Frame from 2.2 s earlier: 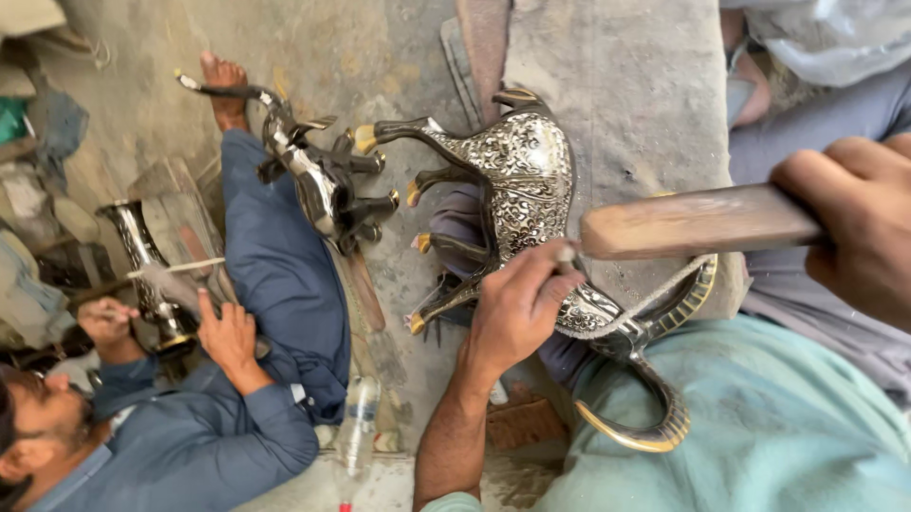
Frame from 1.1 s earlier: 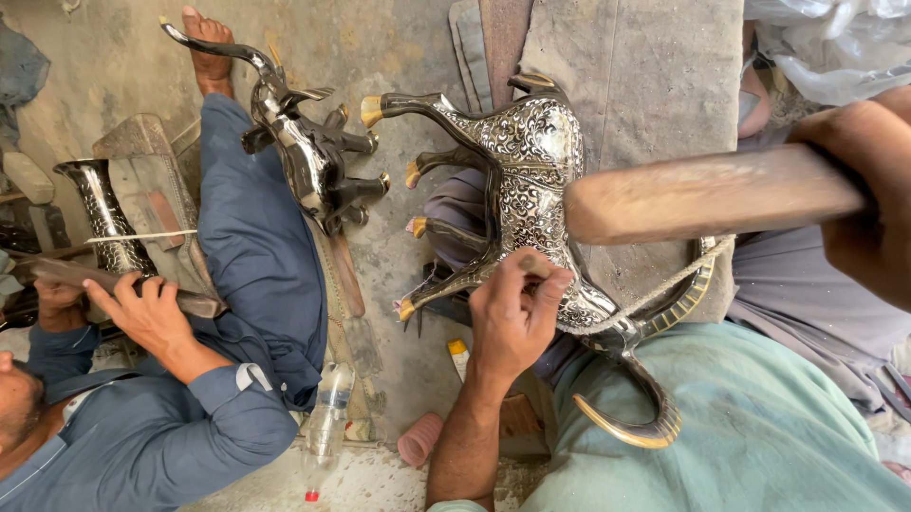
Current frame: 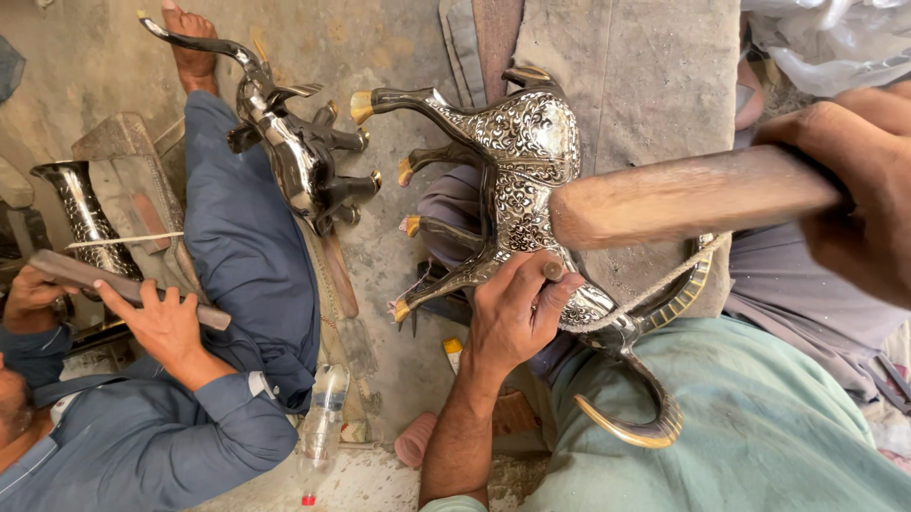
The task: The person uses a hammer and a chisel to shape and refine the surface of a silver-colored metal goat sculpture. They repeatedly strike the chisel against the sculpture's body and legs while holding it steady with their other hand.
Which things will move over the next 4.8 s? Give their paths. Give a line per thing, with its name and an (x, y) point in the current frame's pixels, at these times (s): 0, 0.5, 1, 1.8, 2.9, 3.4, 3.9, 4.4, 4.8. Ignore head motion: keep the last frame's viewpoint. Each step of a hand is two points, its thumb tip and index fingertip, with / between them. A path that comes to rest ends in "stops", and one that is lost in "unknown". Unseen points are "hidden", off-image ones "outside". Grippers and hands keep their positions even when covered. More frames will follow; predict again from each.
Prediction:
wooden mallet stick: (733, 191) (734, 189) (755, 158) (719, 209) (757, 189) (712, 164) (675, 147) (648, 175) (511, 213)
small metal chisel: (549, 276) (552, 271) (562, 271) hidden (557, 253) (511, 275) (530, 260) (502, 286) (504, 283)
left hand: (578, 279)/(553, 260) (572, 277)/(560, 252) (583, 278)/(569, 254) (581, 282)/(577, 259) (565, 271)/(559, 226) (539, 274)/(524, 265) (553, 269)/(536, 257) (528, 282)/(504, 266) (525, 282)/(514, 266)
right hand: (803, 198)/(767, 134) (754, 210)/(738, 144) (768, 224)/(732, 148) (797, 213)/(755, 140) (800, 210)/(775, 149) (804, 169)/(749, 110) (737, 191)/(671, 145) (789, 178)/(667, 121) (629, 225)/(514, 179)

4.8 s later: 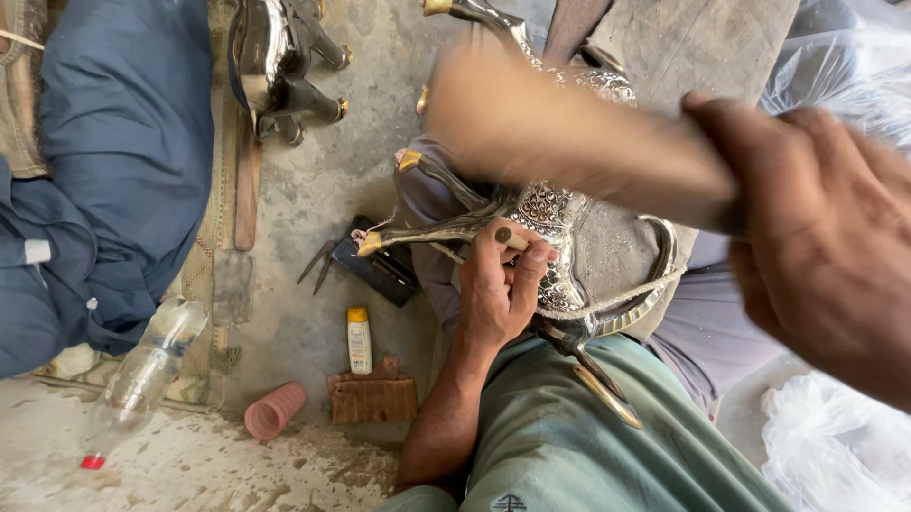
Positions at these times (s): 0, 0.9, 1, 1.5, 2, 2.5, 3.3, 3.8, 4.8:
wooden mallet stick: (633, 154) (652, 130) (653, 163) (664, 171) (657, 202) (658, 158) (742, 269) (746, 288) (733, 322)
small metal chisel: (515, 242) (523, 239) (523, 240) (525, 240) (519, 237) (513, 234) (577, 240) (615, 272) (617, 284)
left hand: (544, 246)/(529, 229) (546, 248)/(537, 233) (545, 248)/(536, 226) (548, 249)/(536, 224) (544, 251)/(534, 234) (527, 250)/(524, 237) (583, 269)/(587, 232) (596, 288)/(628, 258) (592, 289)/(632, 273)
right hand: (746, 202)/(686, 113) (772, 165)/(695, 89) (772, 160)/(703, 82) (770, 172)/(711, 130) (779, 202)/(721, 140) (702, 212)/(693, 126) (683, 342)/(716, 319) (695, 335)/(739, 320) (684, 356)/(735, 328)

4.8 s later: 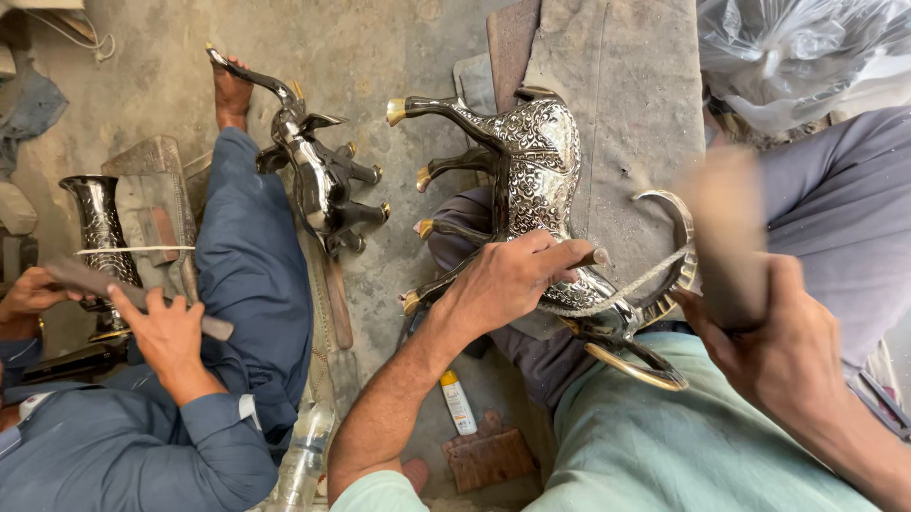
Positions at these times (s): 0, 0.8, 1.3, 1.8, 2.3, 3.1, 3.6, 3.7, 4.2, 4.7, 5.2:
wooden mallet stick: (730, 256) (692, 279) (683, 248) (680, 169) (662, 192) (676, 199) (667, 178) (656, 199) (776, 185) (761, 167) (595, 189)
small metal chisel: (584, 260) (584, 261) (573, 248) (543, 244) (543, 244) (554, 251) (543, 242) (536, 243) (466, 268) (473, 275) (506, 297)
left hand: (567, 273)/(588, 246) (567, 268)/(590, 248) (556, 261)/(569, 236) (560, 259)/(547, 239) (558, 258)/(547, 244) (566, 256)/(560, 238) (560, 252)/(546, 238) (550, 250)/(538, 236) (487, 268)/(472, 262) (497, 273)/(473, 254) (522, 280)/(493, 276)
right hand: (698, 308)/(734, 261) (714, 321)/(746, 272) (705, 294)/(728, 256) (686, 244)/(705, 177) (690, 200)/(674, 162) (691, 208)/(675, 158) (684, 192)/(683, 140) (699, 222)/(694, 179) (799, 239)/(817, 211) (766, 227)/(787, 176) (682, 156)/(603, 115)

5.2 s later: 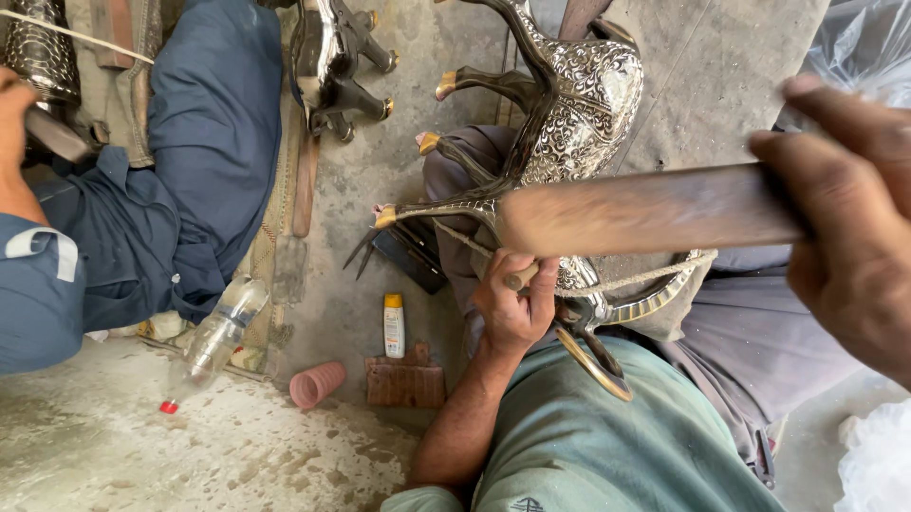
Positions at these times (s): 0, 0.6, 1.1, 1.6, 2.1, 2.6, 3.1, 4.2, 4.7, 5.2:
wooden mallet stick: (697, 206) (620, 243) (605, 236) (618, 227) (613, 221) (607, 239) (605, 239) (538, 212) (545, 222) (526, 231)
left hand: (545, 262)/(518, 248) (538, 268)/(537, 252) (545, 271)/(536, 250) (550, 265)/(540, 237) (544, 263)/(534, 242) (549, 262)/(540, 251) (548, 265)/(549, 256) (553, 253)/(552, 231) (574, 265)/(569, 243) (570, 264)/(569, 246)
right hand: (813, 208)/(767, 127) (701, 245)/(627, 174) (710, 213)/(634, 168) (713, 218)/(641, 164) (704, 207)/(648, 155) (716, 227)/(656, 171) (700, 239)/(637, 167) (622, 195)/(553, 151) (619, 211)/(577, 169) (581, 223)/(557, 169)

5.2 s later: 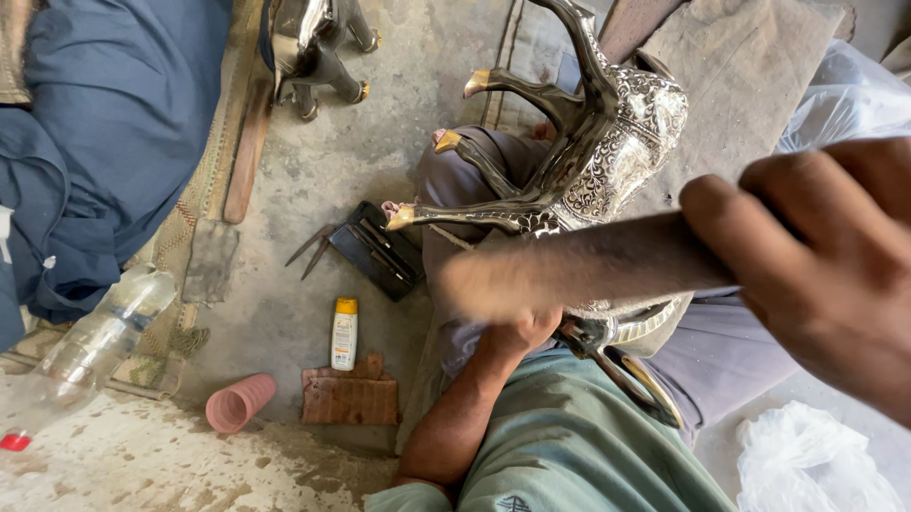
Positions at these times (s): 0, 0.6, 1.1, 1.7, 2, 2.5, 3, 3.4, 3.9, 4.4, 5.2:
wooden mallet stick: (626, 259) (622, 280) (712, 277) (765, 232) (756, 271) (788, 227) (763, 241) (807, 266) (863, 238) (753, 265) (742, 293)
small metal chisel: hidden hidden (489, 267) (633, 250) (631, 248) (628, 253) (644, 253) (638, 256) (621, 254) (617, 262) (615, 268)
left hand: (562, 279)/(560, 261) (563, 279)/(556, 263) (544, 276)/(513, 250) (634, 266)/(642, 233) (631, 264)/(641, 237) (629, 266)/(638, 239) (633, 269)/(656, 236) (629, 271)/(643, 242) (624, 268)/(628, 244) (621, 271)/(627, 251) (610, 276)/(632, 254)
right hand: (693, 256)/(689, 200) (729, 273)/(689, 203) (797, 296)/(780, 231) (731, 292)/(771, 255) (761, 286)/(791, 256) (771, 284)/(795, 236) (767, 286)/(787, 244) (793, 299)/(811, 262) (787, 293)/(824, 241) (768, 293)/(790, 242) (764, 309)/(790, 275)

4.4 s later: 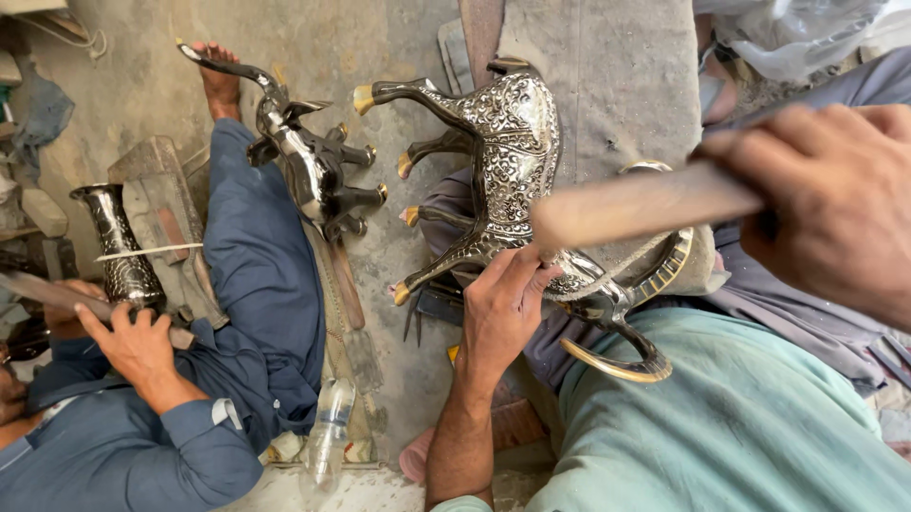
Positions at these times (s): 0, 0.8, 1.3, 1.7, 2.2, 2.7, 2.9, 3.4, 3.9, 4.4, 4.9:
wooden mallet stick: (697, 192) (691, 230) (720, 207) (701, 230) (745, 208) (877, 186) (833, 105) (706, 88) (692, 109) (693, 145) (696, 178)
small metal chisel: (545, 260) (551, 264) (555, 266) (552, 268) (460, 332) (493, 253) (544, 198) (562, 183) (565, 188) stops
left hand: (556, 265)/(548, 247) (555, 271)/(554, 247) (557, 275)/(556, 250) (552, 275)/(555, 247) (497, 307)/(467, 306) (522, 257)/(493, 239) (568, 221)/(542, 187) (577, 212)/(556, 177) (575, 211)/(560, 182) stops
right hand: (739, 210)/(719, 150) (734, 233)/(729, 189) (736, 242)/(725, 186) (763, 250)/(733, 198) (783, 243)/(757, 190) (849, 260)/(844, 199) (825, 194)/(825, 126) (786, 114)/(743, 45) (760, 159)/(725, 84) (772, 178)/(733, 113) (790, 201)/(729, 141)

